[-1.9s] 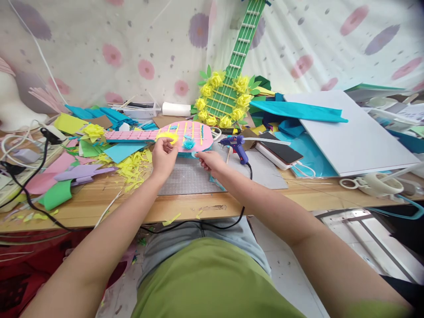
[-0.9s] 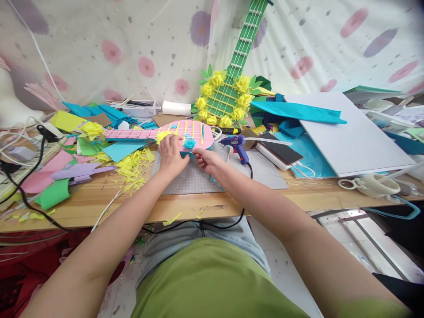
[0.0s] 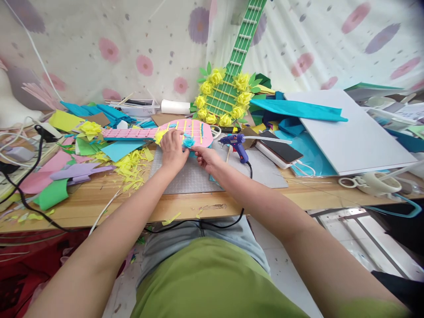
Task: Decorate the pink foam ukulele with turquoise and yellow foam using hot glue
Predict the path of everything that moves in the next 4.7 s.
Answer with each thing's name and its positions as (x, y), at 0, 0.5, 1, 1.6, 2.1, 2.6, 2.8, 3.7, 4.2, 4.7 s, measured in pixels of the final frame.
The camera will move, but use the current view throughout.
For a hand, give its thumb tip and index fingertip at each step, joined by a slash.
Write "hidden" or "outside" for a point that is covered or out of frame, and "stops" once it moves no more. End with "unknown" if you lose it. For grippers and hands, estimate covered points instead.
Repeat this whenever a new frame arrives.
small stack of turquoise petals: hidden hidden hidden hidden (172, 125) (173, 125) (172, 125) (198, 130) (207, 139) (210, 136)
left hand: (185, 149)/(184, 135) (184, 150)/(183, 134) (182, 149)/(181, 133) (162, 129)/(159, 121) (171, 123)/(171, 123) (172, 128)/(174, 127) (171, 129)/(172, 127) (197, 134)/(199, 127) (205, 141)/(211, 132) (207, 137)/(214, 131)
right hand: (193, 147)/(195, 149) (196, 153)/(191, 151) (196, 149)/(192, 151) (217, 150)/(221, 151) (215, 145)/(217, 153) (211, 147)/(212, 153) (210, 147)/(212, 154) (210, 148)/(210, 150) (211, 144)/(211, 143) (208, 139)/(207, 141)

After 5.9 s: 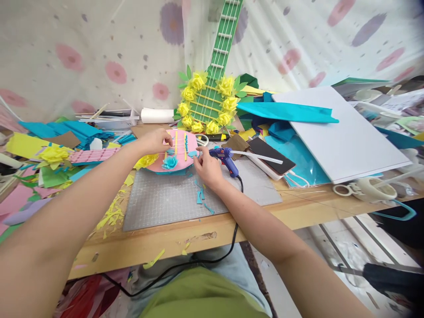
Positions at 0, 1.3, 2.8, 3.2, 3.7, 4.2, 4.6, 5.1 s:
small stack of turquoise petals: (193, 154) (193, 156) (193, 162) (190, 161) stops
left hand: (169, 148)/(171, 148) (171, 149)/(169, 144) (199, 162)/(194, 161) (197, 165)/(194, 164) (194, 163)/(194, 164) stops
right hand: (195, 158)/(196, 150) (198, 157)/(197, 150) (194, 155)/(193, 158) (192, 160)/(195, 157) (193, 159)/(196, 155) stops

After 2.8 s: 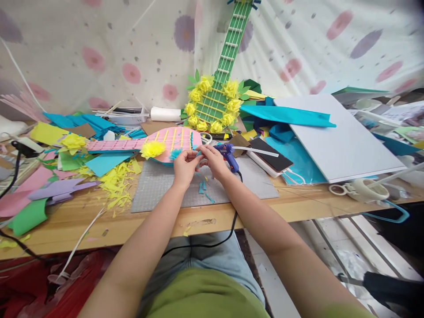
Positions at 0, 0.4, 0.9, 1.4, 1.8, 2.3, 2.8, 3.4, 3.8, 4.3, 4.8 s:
small turquoise petal: hidden hidden hidden hidden hidden hidden (172, 142) (172, 141) (176, 140) (180, 135) (190, 137)
left hand: (203, 155)/(198, 154) (201, 158)/(198, 157) (198, 155)/(198, 157) (198, 156)/(196, 156) (197, 156)/(196, 155) (197, 156)/(196, 155) (173, 142)/(173, 142) (171, 137)/(165, 136) (177, 138)/(172, 138) (184, 138)/(182, 136) (191, 139)/(192, 138)
right hand: (199, 148)/(197, 151) (197, 152)/(199, 150) (198, 151)/(200, 149) (197, 152)/(200, 148) (197, 152)/(200, 148) (197, 152)/(199, 147) (195, 149)/(198, 144) (197, 142)/(197, 139) (200, 152)/(203, 154) (219, 159)/(228, 160) (220, 153)/(224, 155)

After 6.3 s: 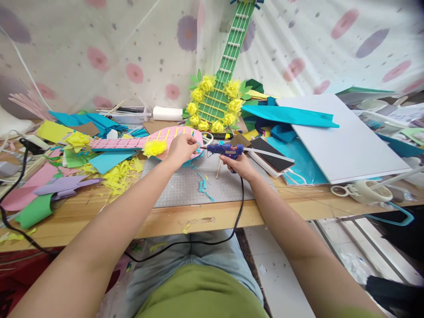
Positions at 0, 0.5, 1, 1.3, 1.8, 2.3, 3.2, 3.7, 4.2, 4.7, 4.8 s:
small turquoise petal: (199, 147) (196, 144) (186, 142) (186, 147) (189, 149) (192, 152) (185, 155) stops
left hand: (200, 145)/(198, 146) (197, 146)/(196, 146) (184, 143)/(184, 144) (186, 149)/(191, 132) (186, 152)/(195, 134) (185, 154)/(188, 153) (179, 151)/(182, 152) (178, 151)/(181, 153) (186, 158)/(188, 144) (184, 157)/(187, 138) (184, 157)/(187, 138)
right hand: (219, 156)/(224, 159) (221, 150)/(226, 156) (222, 156)/(233, 154) (206, 160)/(211, 155) (192, 152)/(192, 152) (196, 152)/(195, 152) (188, 156)/(188, 155) (188, 155)/(187, 154) (186, 151)/(187, 152) stops

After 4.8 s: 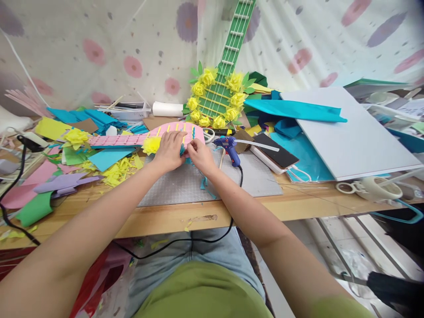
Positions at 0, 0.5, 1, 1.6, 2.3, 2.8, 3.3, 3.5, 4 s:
blue hot glue gun: (229, 144) (229, 144) (229, 144) (229, 144) (229, 144) (229, 144) (228, 144) (229, 139) (219, 144)
left hand: (184, 154)/(187, 134) (182, 154)/(188, 134) (176, 131)/(178, 136) (185, 135)/(185, 139) (188, 138)/(187, 134) (189, 143)/(189, 142) (184, 141)/(184, 141) stops
right hand: (188, 145)/(188, 149) (194, 142)/(192, 144) (201, 144)/(201, 143) (203, 145)/(199, 147) (203, 140)/(203, 142) (205, 152)/(207, 153) (222, 152)/(229, 153) (223, 144)/(228, 148) (211, 150)/(217, 156)

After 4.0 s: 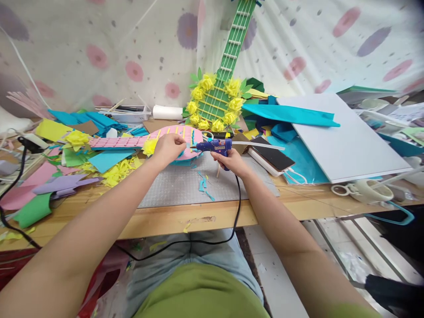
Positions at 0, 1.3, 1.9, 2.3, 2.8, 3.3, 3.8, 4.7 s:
blue hot glue gun: (217, 147) (225, 141) (224, 147) stops
small turquoise petal: (188, 146) (189, 145) (172, 142) (165, 149) (173, 143) (179, 141) (185, 161) (184, 159)
left hand: (184, 146)/(186, 146) (185, 147)/(187, 147) (169, 143)/(170, 143) (161, 150)/(156, 141) (172, 141)/(160, 139) (176, 142)/(166, 140) (158, 147)/(155, 143) (160, 156)/(153, 147)
right hand: (210, 152)/(216, 158) (217, 147)/(223, 153) (217, 154)/(223, 152) (222, 162)/(234, 160) (176, 147)/(179, 145) (180, 140)/(184, 141) (187, 163)/(190, 157) (182, 161)/(186, 153)

